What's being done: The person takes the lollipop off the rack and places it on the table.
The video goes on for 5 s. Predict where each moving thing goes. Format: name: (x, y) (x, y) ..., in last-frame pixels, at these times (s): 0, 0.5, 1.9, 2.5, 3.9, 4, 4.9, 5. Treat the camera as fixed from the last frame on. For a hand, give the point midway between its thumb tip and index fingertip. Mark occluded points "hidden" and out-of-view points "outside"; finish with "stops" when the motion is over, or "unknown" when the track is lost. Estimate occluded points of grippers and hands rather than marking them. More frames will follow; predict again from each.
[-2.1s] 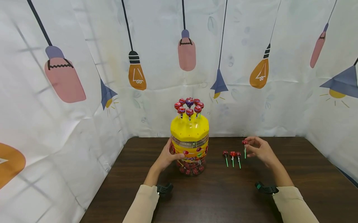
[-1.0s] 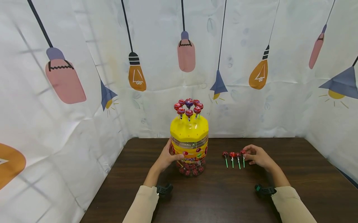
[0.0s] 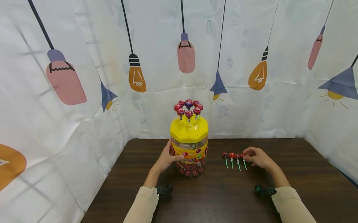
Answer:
red lollipop with green stick: (200, 108) (200, 108) (199, 107) (199, 107) (238, 141) (240, 144) (249, 156) (249, 156)
right hand: (239, 157) (237, 143) (194, 109) (194, 107) (234, 139) (236, 142) (245, 155) (245, 156)

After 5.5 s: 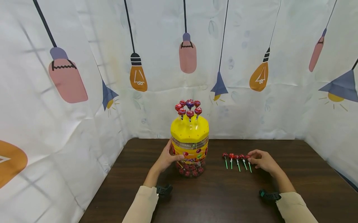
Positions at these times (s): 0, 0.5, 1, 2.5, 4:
red lollipop with yellow-green stick: (198, 113) (198, 113) (198, 113) (198, 112) (233, 142)
right hand: (244, 159) (246, 157) (230, 142) (192, 110) (229, 140)

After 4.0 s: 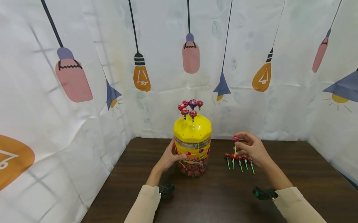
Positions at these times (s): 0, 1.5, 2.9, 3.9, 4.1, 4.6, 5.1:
red lollipop with yellow-green stick: (235, 142) (256, 156) (255, 159) stops
right hand: (231, 140) (252, 155) (227, 132) (186, 115) (186, 114) (187, 111) (195, 112)

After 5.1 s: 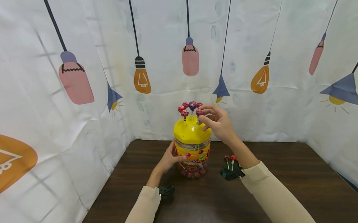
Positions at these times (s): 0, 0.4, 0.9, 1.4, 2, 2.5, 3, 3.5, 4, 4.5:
pink lollipop with yellow stick: (199, 115) (208, 124) (224, 140) (231, 155) (228, 166) (227, 171) (227, 172) stops
right hand: (194, 113) (204, 122) (220, 138) (228, 154) (224, 165) (223, 170) (222, 171) (221, 171) (222, 151) (209, 113)

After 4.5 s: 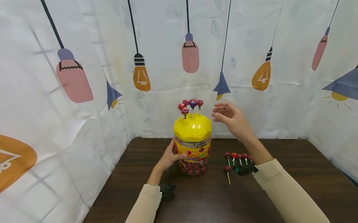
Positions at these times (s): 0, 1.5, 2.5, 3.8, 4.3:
red lollipop with yellow stick: (200, 105) (205, 98) (224, 119) (234, 160) (236, 168)
right hand: (209, 110) (199, 96) (219, 117) (228, 159) (230, 168)

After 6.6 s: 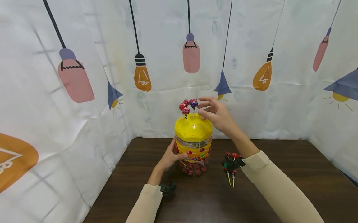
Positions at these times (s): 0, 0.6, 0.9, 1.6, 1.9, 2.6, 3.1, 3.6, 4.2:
purple lollipop with white stick: (194, 106) (193, 105) (194, 104) (200, 103) (208, 110) (227, 128) (237, 145) (241, 160) (241, 168)
right hand: (193, 105) (186, 103) (186, 102) (194, 99) (202, 106) (222, 125) (232, 143) (236, 159) (237, 166)

